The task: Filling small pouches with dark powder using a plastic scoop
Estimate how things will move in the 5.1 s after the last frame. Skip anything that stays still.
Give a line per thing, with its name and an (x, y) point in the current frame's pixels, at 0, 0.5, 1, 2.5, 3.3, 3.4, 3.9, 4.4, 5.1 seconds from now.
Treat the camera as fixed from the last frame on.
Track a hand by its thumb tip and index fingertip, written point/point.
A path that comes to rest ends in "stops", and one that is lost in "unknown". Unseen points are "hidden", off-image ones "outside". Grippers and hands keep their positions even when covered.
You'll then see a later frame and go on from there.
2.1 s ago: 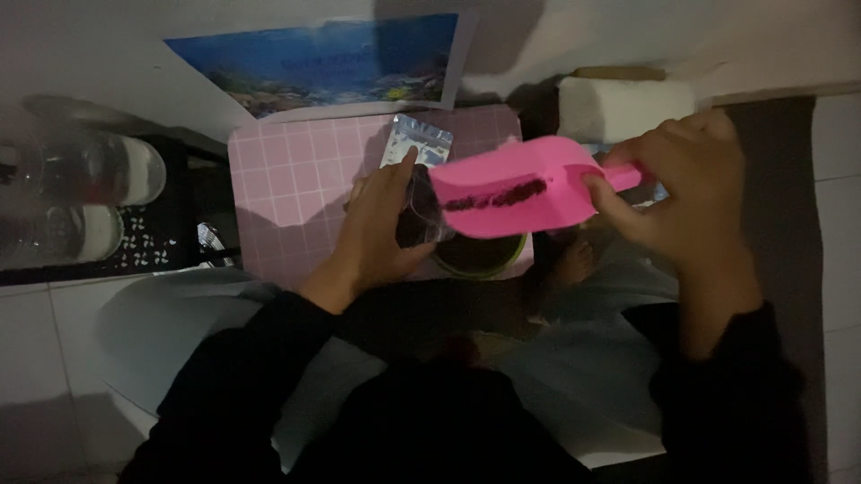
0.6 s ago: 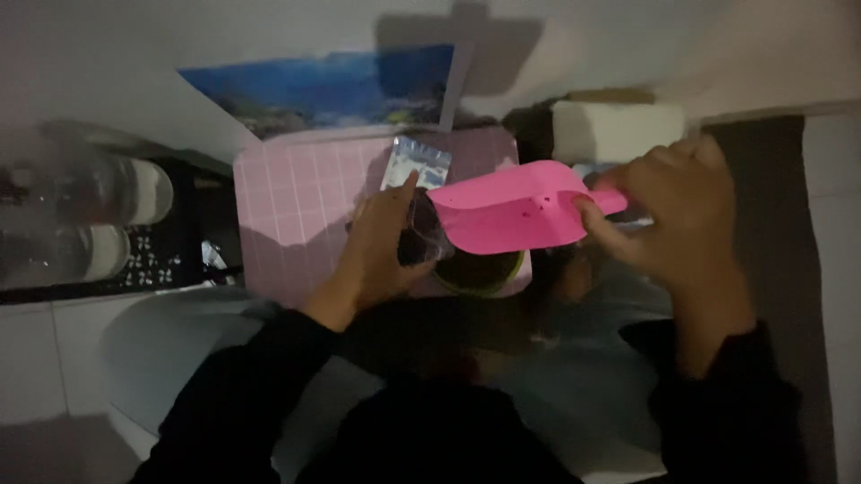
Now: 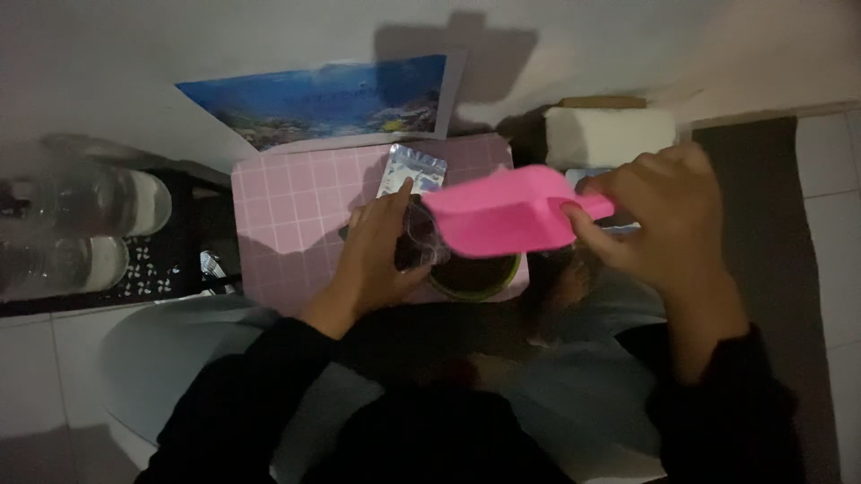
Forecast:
pink plastic scoop: (511, 211) (508, 202) (538, 198) (533, 241) (542, 214) (536, 209) (518, 203) (517, 205) (511, 209)
right hand: (570, 194)/(593, 195) (563, 190)/(592, 188) (589, 197)/(602, 187) (577, 248)/(583, 240) (600, 217)/(618, 211) (600, 212)/(614, 199) (587, 201)/(600, 185) (584, 197)/(601, 186) (584, 204)/(598, 192)

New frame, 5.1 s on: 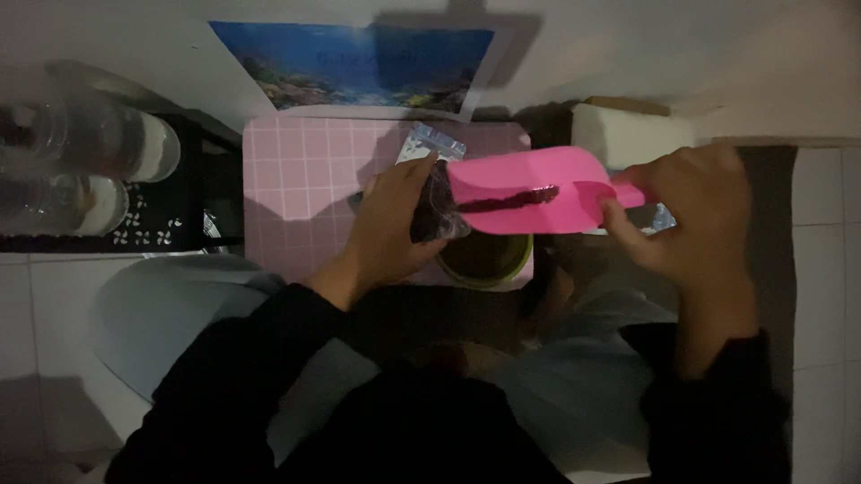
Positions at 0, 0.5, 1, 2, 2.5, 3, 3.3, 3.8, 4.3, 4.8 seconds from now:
pink plastic scoop: (535, 191) (536, 191) (534, 200) (510, 229) stops
clear-front zip pouch of dark powder: (435, 207) (436, 207) (434, 209) (426, 172) (472, 178) (480, 178) (467, 184) (465, 192) (456, 184) (454, 182)
left hand: (449, 239)/(435, 155) (442, 238)/(435, 156) (442, 240)/(433, 158) (472, 196)/(402, 130) (462, 229)/(454, 194) (465, 226)/(460, 198) (457, 210)/(449, 189) (469, 215)/(458, 187) (422, 168)/(435, 172) (410, 167)/(431, 173)
right hand: (608, 194)/(624, 182) (609, 193)/(626, 185) (606, 200)/(626, 197) (448, 242)/(464, 172) (466, 213)/(463, 194) (468, 194)/(494, 159) (454, 215)/(480, 170) (466, 200)/(481, 178) (474, 199)/(490, 189) (483, 178)/(497, 205)

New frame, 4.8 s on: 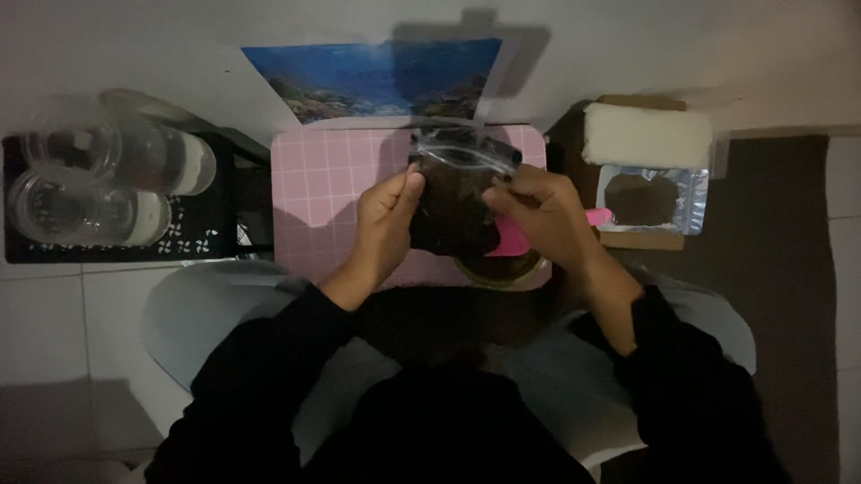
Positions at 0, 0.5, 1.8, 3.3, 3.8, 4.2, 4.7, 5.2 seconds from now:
pink plastic scoop: (513, 238) (513, 238) (513, 238) (532, 235) (542, 238) (555, 230) (565, 225) (547, 215)
clear-front zip pouch of dark powder: (457, 192) (455, 199) (441, 199) (429, 216) (429, 214) (437, 218) (448, 232) (446, 233)
left hand: (415, 179)/(435, 184) (414, 173)/(438, 192) (476, 226)/(404, 145) (458, 234)/(424, 158) (458, 236)/(423, 159) (460, 236)/(435, 164) (451, 252)/(447, 183) (453, 256)/(450, 181)
right hand: (485, 188)/(499, 214) (479, 191)/(497, 227) (456, 216)/(473, 227) (557, 229)/(583, 232) (584, 237)/(592, 240) (602, 235)/(603, 249) (625, 217)/(639, 227) (611, 198)/(626, 202)

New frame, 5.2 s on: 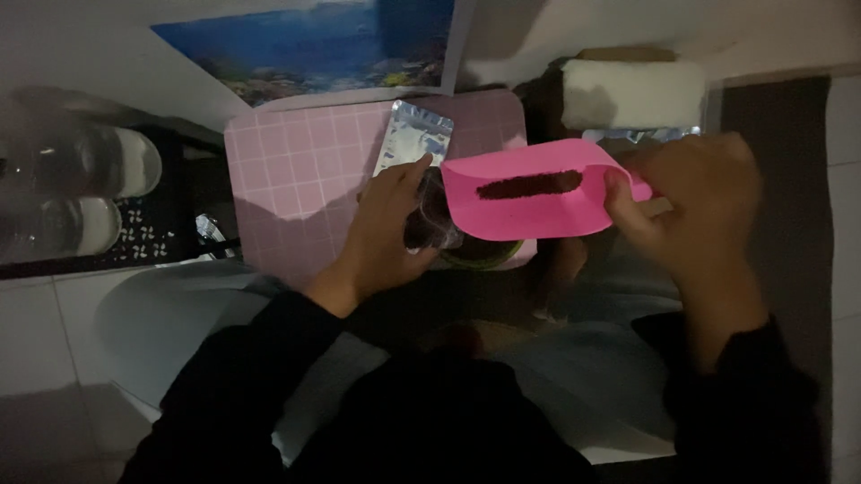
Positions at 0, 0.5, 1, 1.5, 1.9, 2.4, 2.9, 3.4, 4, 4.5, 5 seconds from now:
pink plastic scoop: (541, 188) (533, 188) (533, 188) (530, 192) (530, 191) (529, 193) (529, 189) (530, 186) (527, 191) (547, 165) (532, 192)
clear-front zip pouch of dark powder: (429, 215) (424, 211) (424, 211) (424, 212) (424, 212) (424, 213) (425, 211) (428, 210) (426, 210) (427, 201) (412, 187)
left hand: (440, 238)/(429, 157) (444, 235)/(427, 151) (443, 243)/(426, 149) (437, 240)/(428, 153) (441, 240)/(427, 151) (440, 239)/(427, 154) (437, 237)/(425, 153) (439, 238)/(425, 151) (439, 235)/(424, 153) (437, 233)/(418, 148) (430, 207)/(394, 130)
right hand: (612, 167)/(629, 170) (604, 157)/(615, 164) (600, 162)/(617, 165) (600, 166)/(612, 166) (605, 157)/(617, 169) (602, 164)/(614, 166) (602, 158)/(619, 169) (603, 156)/(617, 158) (603, 164)/(611, 158) (611, 150)/(625, 150) (570, 181)/(587, 181)

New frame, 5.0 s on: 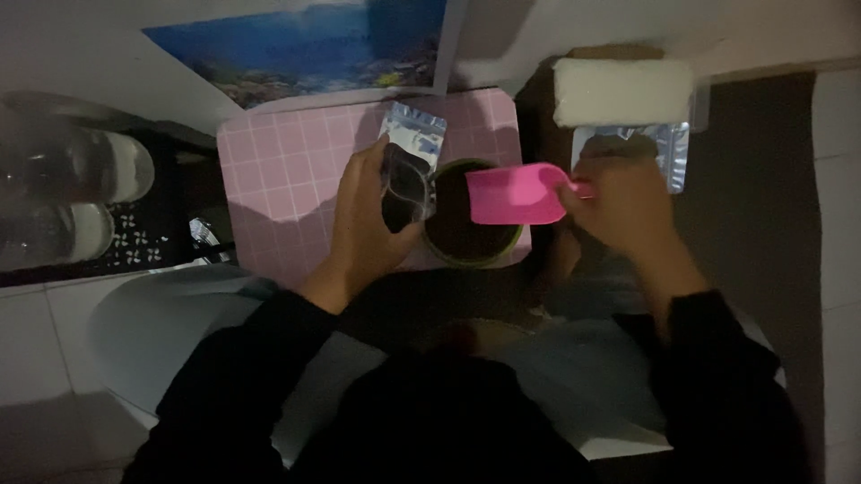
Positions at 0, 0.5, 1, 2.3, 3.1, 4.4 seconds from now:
pink plastic scoop: (525, 194) (504, 200) (537, 199) (525, 145) (548, 158) (537, 163)
clear-front zip pouch of dark powder: (406, 190) (406, 190) (406, 194) (412, 210) (432, 217) (428, 203)
left hand: (425, 209)/(388, 134) (423, 213)/(389, 133) (424, 218)/(390, 137) (435, 235)/(413, 152) (450, 253)/(443, 157) (441, 236)/(422, 142)
right hand: (561, 181)/(578, 181) (532, 187)/(548, 189) (586, 195)/(594, 192) (600, 123)/(602, 111) (626, 113)/(639, 139) (613, 134)/(632, 137)

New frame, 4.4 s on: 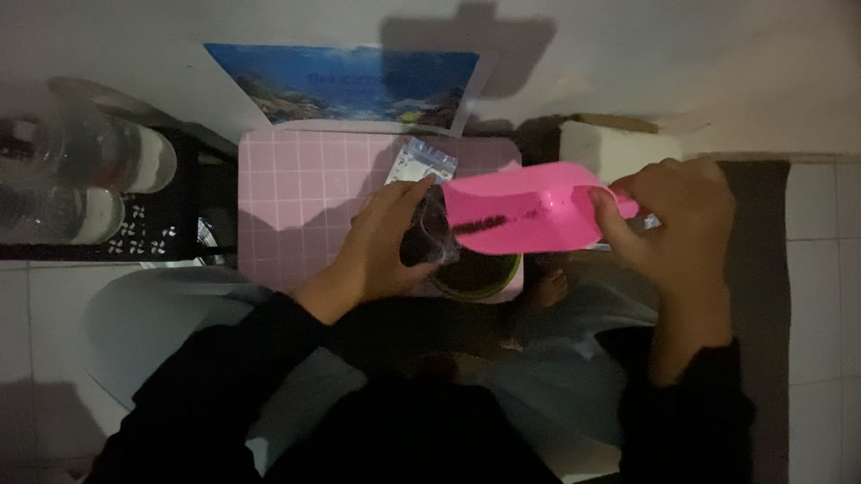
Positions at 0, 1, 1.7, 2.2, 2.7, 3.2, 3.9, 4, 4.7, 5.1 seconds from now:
pink plastic scoop: (531, 207) (531, 214) (529, 238) (513, 250) (516, 254) (547, 254) (567, 245) (568, 240) (557, 227) (536, 221)
clear-front zip pouch of dark powder: (428, 231) (428, 234) (416, 257) (422, 263) (423, 261) (423, 251) stops
left hand: (436, 263)/(430, 176) (434, 265)/(431, 178) (425, 284)/(419, 205) (430, 296)/(424, 216) (433, 291)/(427, 214) (430, 280)/(423, 203) (436, 274)/(429, 202) (432, 276)/(428, 203) (444, 283)/(436, 201) (440, 280)/(431, 193)
right hand: (599, 191)/(615, 195) (597, 197)/(613, 202) (566, 234)/(580, 234) (539, 244)/(560, 250) (546, 245)/(562, 250) (596, 248)/(598, 259) (620, 239)/(629, 244) (622, 235)/(631, 247) (624, 216)/(634, 219) (602, 202)/(615, 209)

